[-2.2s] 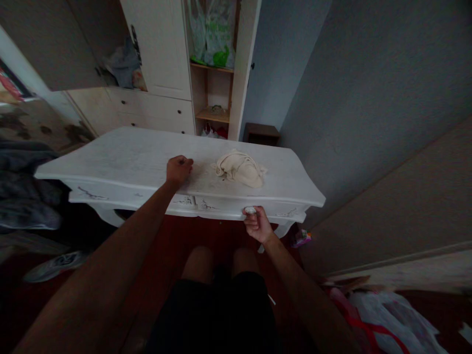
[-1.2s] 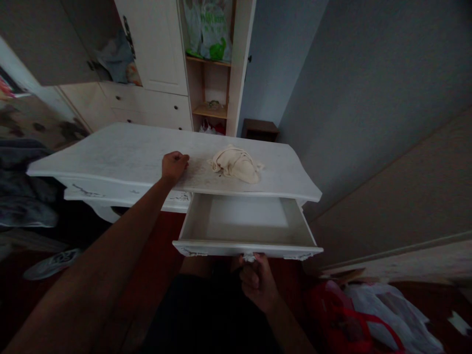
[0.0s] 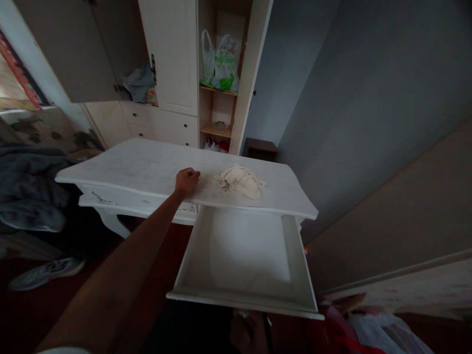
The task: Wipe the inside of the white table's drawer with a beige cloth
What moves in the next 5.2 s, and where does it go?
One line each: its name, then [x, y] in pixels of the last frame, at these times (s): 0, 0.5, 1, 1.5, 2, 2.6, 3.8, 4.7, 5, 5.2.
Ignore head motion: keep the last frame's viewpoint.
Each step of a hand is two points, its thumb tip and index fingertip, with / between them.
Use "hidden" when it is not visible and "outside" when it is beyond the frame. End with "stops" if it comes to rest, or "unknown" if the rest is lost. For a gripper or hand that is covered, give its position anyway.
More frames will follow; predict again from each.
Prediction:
beige cloth: [240, 181] [240, 181] [242, 186] [222, 227] [220, 221] [260, 222] [279, 255] [268, 264] [238, 259] [219, 255]
left hand: [198, 174]/[197, 179] [218, 171]/[212, 169] [253, 193]/[250, 177] [226, 239]/[230, 224] [232, 228]/[224, 216] [270, 232]/[267, 218] [283, 279]/[290, 275] [271, 290]/[273, 293] unknown
right hand: [247, 306]/[232, 316] [235, 302]/[227, 293] [238, 305]/[229, 294] [245, 305]/[231, 317] [247, 305]/[231, 315] [244, 308]/[232, 319] [245, 306]/[234, 313] [247, 305]/[236, 312] [246, 307]/[235, 315] [248, 305]/[233, 317]

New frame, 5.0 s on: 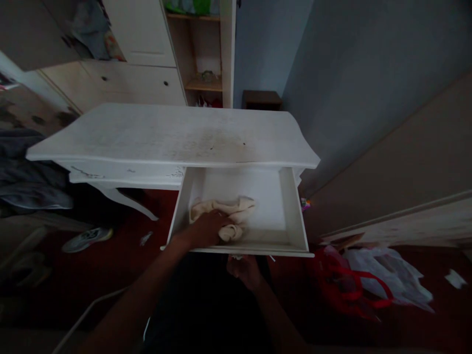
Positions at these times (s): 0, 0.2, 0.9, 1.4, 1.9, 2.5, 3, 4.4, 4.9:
beige cloth: [233, 215] [213, 213] [210, 183] [218, 178] [264, 178] [271, 183] [272, 219] [215, 195] [214, 178]

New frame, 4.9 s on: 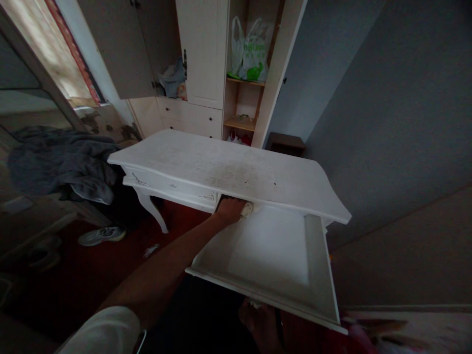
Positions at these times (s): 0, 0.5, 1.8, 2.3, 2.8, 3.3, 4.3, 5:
white wooden drawer: [267, 257] [268, 259] [252, 245] [254, 249] [260, 250] [258, 250] [262, 255] [256, 256]
beige cloth: [242, 208] [222, 223] [301, 276] [299, 243] [278, 247] [271, 247] [243, 217] [287, 227]
left hand: [242, 215]/[244, 205] [222, 208]/[230, 198] [326, 295]/[344, 268] [319, 229]/[330, 219] [286, 237]/[292, 226] [272, 268]/[287, 232] [252, 216]/[244, 205] [297, 239]/[302, 223]

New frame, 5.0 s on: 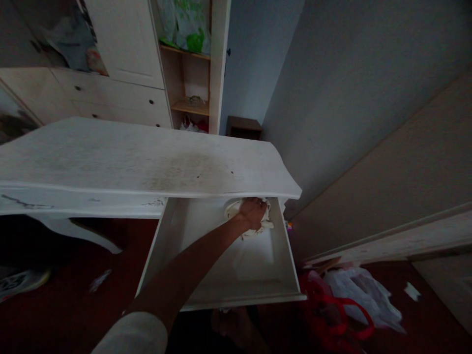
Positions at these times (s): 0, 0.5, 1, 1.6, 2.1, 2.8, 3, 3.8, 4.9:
white wooden drawer: [223, 254] [221, 255] [225, 251] [228, 247] [228, 250] [230, 251] [229, 251] [222, 247] [230, 212]
beige cloth: [250, 215] [253, 216] [253, 241] [246, 252] [194, 160] [179, 166] stops
left hand: [261, 224]/[263, 207] [261, 224]/[266, 207] [256, 255]/[268, 245] [246, 255]/[257, 246] [192, 164]/[194, 140] [136, 163]/[139, 166] stops
right hand: [229, 301]/[219, 315] [229, 303]/[221, 316] [229, 299]/[221, 315] [229, 299]/[220, 305] [228, 298]/[217, 307] [228, 300]/[216, 306] [228, 300]/[214, 308] [224, 302]/[212, 315] [230, 216]/[224, 228]

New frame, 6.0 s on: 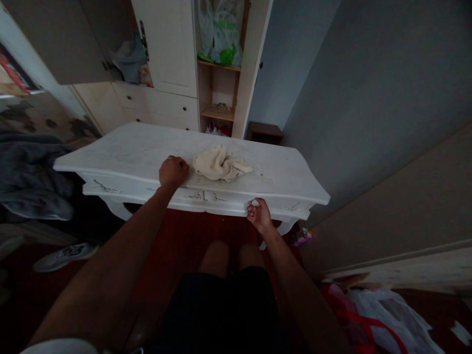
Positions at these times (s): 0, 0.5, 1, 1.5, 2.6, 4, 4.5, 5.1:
beige cloth: [220, 165] [220, 165] [220, 165] [227, 169] [229, 209] [287, 212] [257, 212] [217, 210]
left hand: [184, 164]/[184, 165] [183, 163]/[185, 165] [185, 157]/[186, 160] [243, 167]/[229, 147] [238, 210]/[229, 206] [304, 220]/[310, 208] [269, 215]/[275, 201] [219, 206]/[216, 195]
right hand: [255, 198]/[251, 203] [256, 205]/[257, 213] [294, 176]/[293, 179] [300, 176]/[299, 178] [297, 181]/[293, 182] [299, 178]/[297, 180] stops

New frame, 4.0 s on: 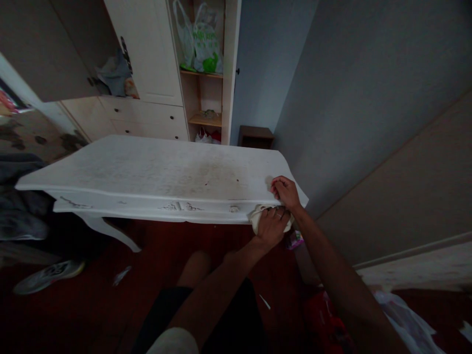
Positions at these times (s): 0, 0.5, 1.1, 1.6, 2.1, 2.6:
beige cloth: [267, 218] [234, 220] [193, 221] [219, 229] [236, 246] [225, 164]
left hand: [283, 226]/[288, 213] [246, 223]/[252, 208] [194, 216]/[190, 205] [226, 221]/[221, 210] [237, 233]/[237, 227] [223, 156]/[216, 145]

